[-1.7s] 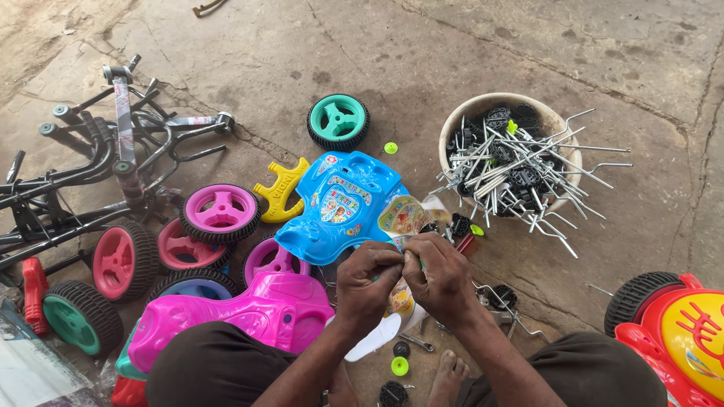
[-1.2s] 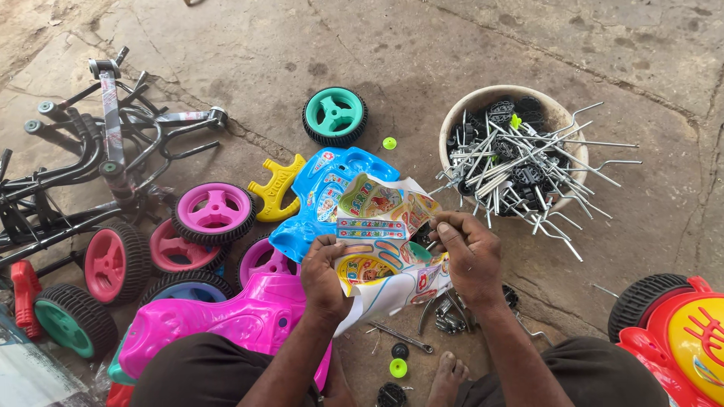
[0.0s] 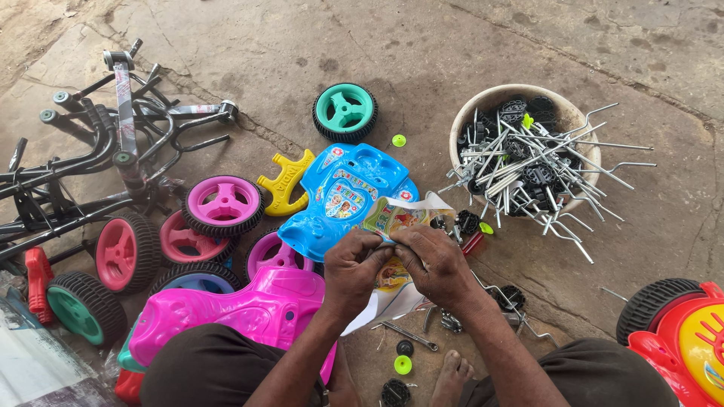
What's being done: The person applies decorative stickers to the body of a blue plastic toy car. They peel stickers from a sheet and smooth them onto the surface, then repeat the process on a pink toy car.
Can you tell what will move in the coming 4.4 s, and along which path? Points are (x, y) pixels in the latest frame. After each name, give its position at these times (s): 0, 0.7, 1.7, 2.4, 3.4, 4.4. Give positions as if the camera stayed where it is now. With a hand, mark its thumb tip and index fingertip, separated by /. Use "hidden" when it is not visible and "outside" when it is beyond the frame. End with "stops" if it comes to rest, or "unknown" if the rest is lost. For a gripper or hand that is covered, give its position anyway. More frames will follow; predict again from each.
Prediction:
printed sticker sheet: (395, 262) (394, 274) (394, 276) (397, 281) (397, 285) (395, 274)
left hand: (389, 250)/(384, 247) (389, 255)/(385, 253) (391, 257)/(389, 255) (390, 262)/(387, 262) (390, 268)/(386, 268) (383, 265)/(375, 267)
right hand: (399, 249)/(396, 236) (401, 251)/(400, 247) (401, 253)/(401, 252) (400, 252)/(403, 254) (404, 256)/(407, 257) (405, 254)/(410, 231)

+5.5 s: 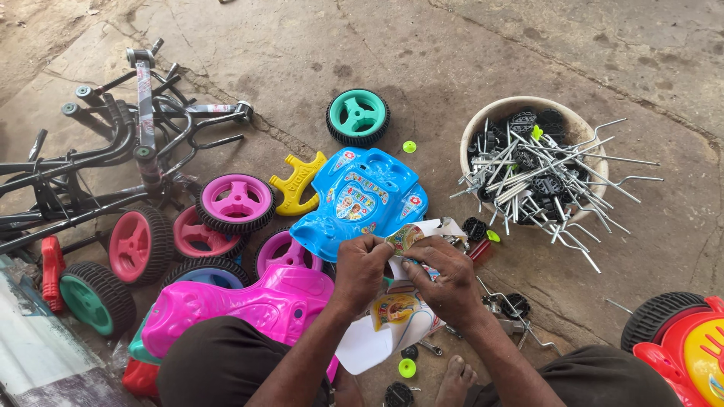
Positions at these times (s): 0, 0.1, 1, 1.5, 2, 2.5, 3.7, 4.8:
blue plastic toy car body: (356, 203) (356, 203) (356, 203) (356, 203) (356, 203) (356, 203) (363, 198) (479, 263)
printed sticker sheet: (397, 294) (396, 295) (392, 294) (392, 293) (405, 284) (392, 299) (402, 328) (402, 328)
long narrow sticker strip: hidden hidden hidden hidden (422, 252) (500, 242) hidden (551, 366)
left hand: (389, 246)/(395, 256) (389, 246)/(395, 255) (390, 245)/(393, 257) (386, 244)/(388, 257) (376, 235)/(375, 247) (360, 239)/(363, 246) (335, 214)/(323, 204) (364, 177)/(375, 165)
right hand: (408, 266)/(406, 255) (407, 265)/(405, 255) (409, 264)/(408, 255) (416, 258)/(414, 251) (466, 228)/(459, 225) (537, 209)/(531, 207) (551, 210)/(544, 204) outside

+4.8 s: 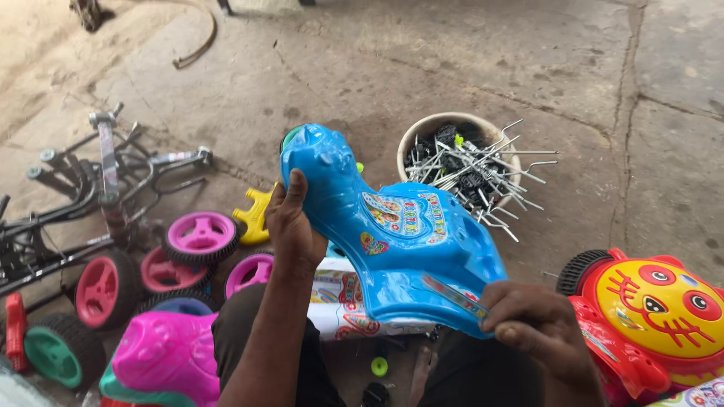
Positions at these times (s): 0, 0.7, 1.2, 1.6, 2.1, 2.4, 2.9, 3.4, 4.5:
blue plastic toy car body: (396, 232) (452, 258) (455, 256) (450, 249) (453, 252) (456, 252) (454, 249) (453, 251) (447, 254)
long narrow sticker strip: (455, 296) (500, 289) (556, 304) (471, 315) (475, 324) (472, 342) (473, 338) (495, 317) (596, 341)
left hand: (292, 174)/(303, 167) (374, 242)/(379, 222) (431, 296)/(429, 273) (426, 288)/(427, 267) (426, 290)/(431, 274) (428, 289)/(432, 275) (427, 291)/(431, 271) (427, 291)/(429, 271) (417, 285)/(418, 261)
right hand: (504, 333)/(491, 327) (525, 334)/(515, 328) (555, 339)/(534, 330) (504, 333)/(514, 345) (503, 350)/(512, 358) (509, 367)/(512, 376) (510, 366)/(508, 358) (520, 347)/(523, 324) (586, 363)/(589, 350)

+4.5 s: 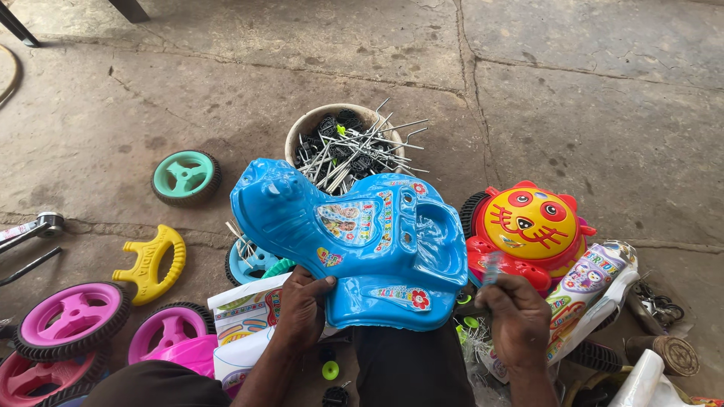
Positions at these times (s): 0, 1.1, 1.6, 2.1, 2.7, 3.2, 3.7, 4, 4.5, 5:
blue plastic toy car body: (353, 240) (299, 280) (270, 320) (270, 320) (270, 320) (270, 320) (270, 320) (270, 320) (270, 320) (320, 323)
long narrow sticker strip: (491, 269) (376, 340) (331, 373) (341, 348) (343, 327) (342, 324) (349, 350) (352, 349) (357, 337) (417, 302)
left hand: (334, 279)/(330, 256) (285, 334)/(281, 299) outside/(288, 384) (325, 366)/(302, 323) (303, 336)/(290, 316) (306, 335)/(295, 316) (314, 367)/(301, 351) (313, 367)/(301, 350) (184, 348)/(174, 334) (236, 352)/(235, 336)
right hand: (489, 290)/(488, 279) (389, 338)/(396, 327) (366, 373)/(373, 365) (376, 352)/(376, 341) (382, 327)/(382, 306) (376, 325)/(380, 304) (384, 342)/(387, 334) (389, 337)/(391, 327) (392, 331)/(394, 320) (463, 318)/(461, 309)

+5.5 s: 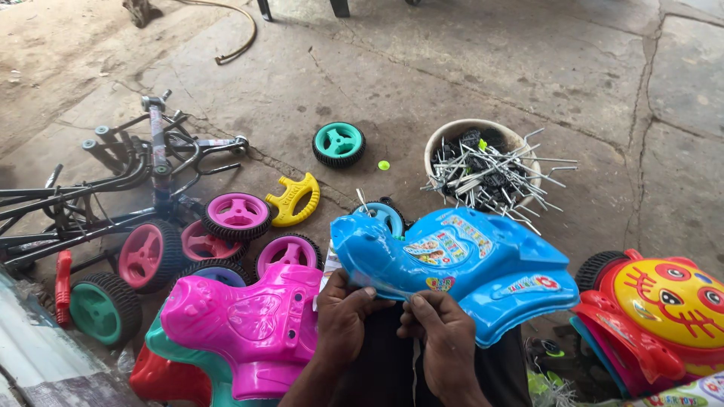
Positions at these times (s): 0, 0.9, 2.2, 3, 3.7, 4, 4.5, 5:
blue plastic toy car body: (452, 266) (422, 313) (413, 298) (402, 294) (403, 287) stops
long narrow sticker strip: (415, 356) (461, 371) (432, 307) (358, 252) (377, 261) (373, 257) (366, 243) (366, 239)
left hand: (371, 288)/(369, 272) (325, 270)/(334, 246) (318, 254)/(322, 240) (318, 262)/(312, 241) (324, 267)/(312, 247) (332, 267)/(322, 242) (334, 260)/(319, 237) (331, 251)/(319, 231)
right hand: (419, 296)/(412, 296) (506, 348)/(506, 337) (474, 310)/(477, 305) (394, 250)/(392, 255) (416, 253)/(415, 254) (408, 242)/(408, 249) (397, 228)/(397, 233) (395, 228)/(395, 228)

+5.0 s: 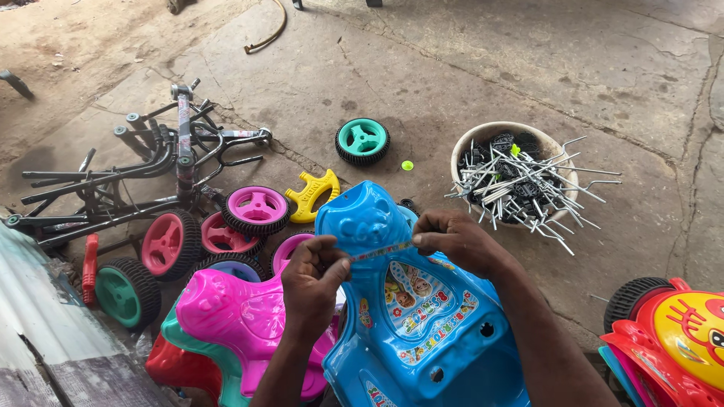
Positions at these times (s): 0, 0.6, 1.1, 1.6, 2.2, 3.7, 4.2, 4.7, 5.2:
blue plastic toy car body: (417, 303) (417, 303) (417, 303) (417, 303) (425, 315) (422, 305) (467, 347) (456, 275) (430, 274)
long narrow sticker strip: (382, 251) (382, 280) (395, 267) (528, 283) (488, 298) (657, 379) (613, 237) (554, 154) (433, 256)
left hand: (345, 261)/(334, 239) (348, 294)/(338, 280) (355, 286)/(349, 264) (386, 323)/(369, 290) (341, 238)/(340, 233) (240, 273)/(275, 224) (318, 329)/(363, 268) (429, 278)/(437, 275) (405, 239)/(415, 252)
right hand: (414, 241)/(414, 240) (418, 272)/(419, 269) (435, 254)/(431, 252) (569, 309)/(559, 308) (538, 311)/(527, 307) (649, 395)/(631, 364) (695, 290)/(695, 287) (617, 174)/(610, 178) (462, 245)/(466, 255)

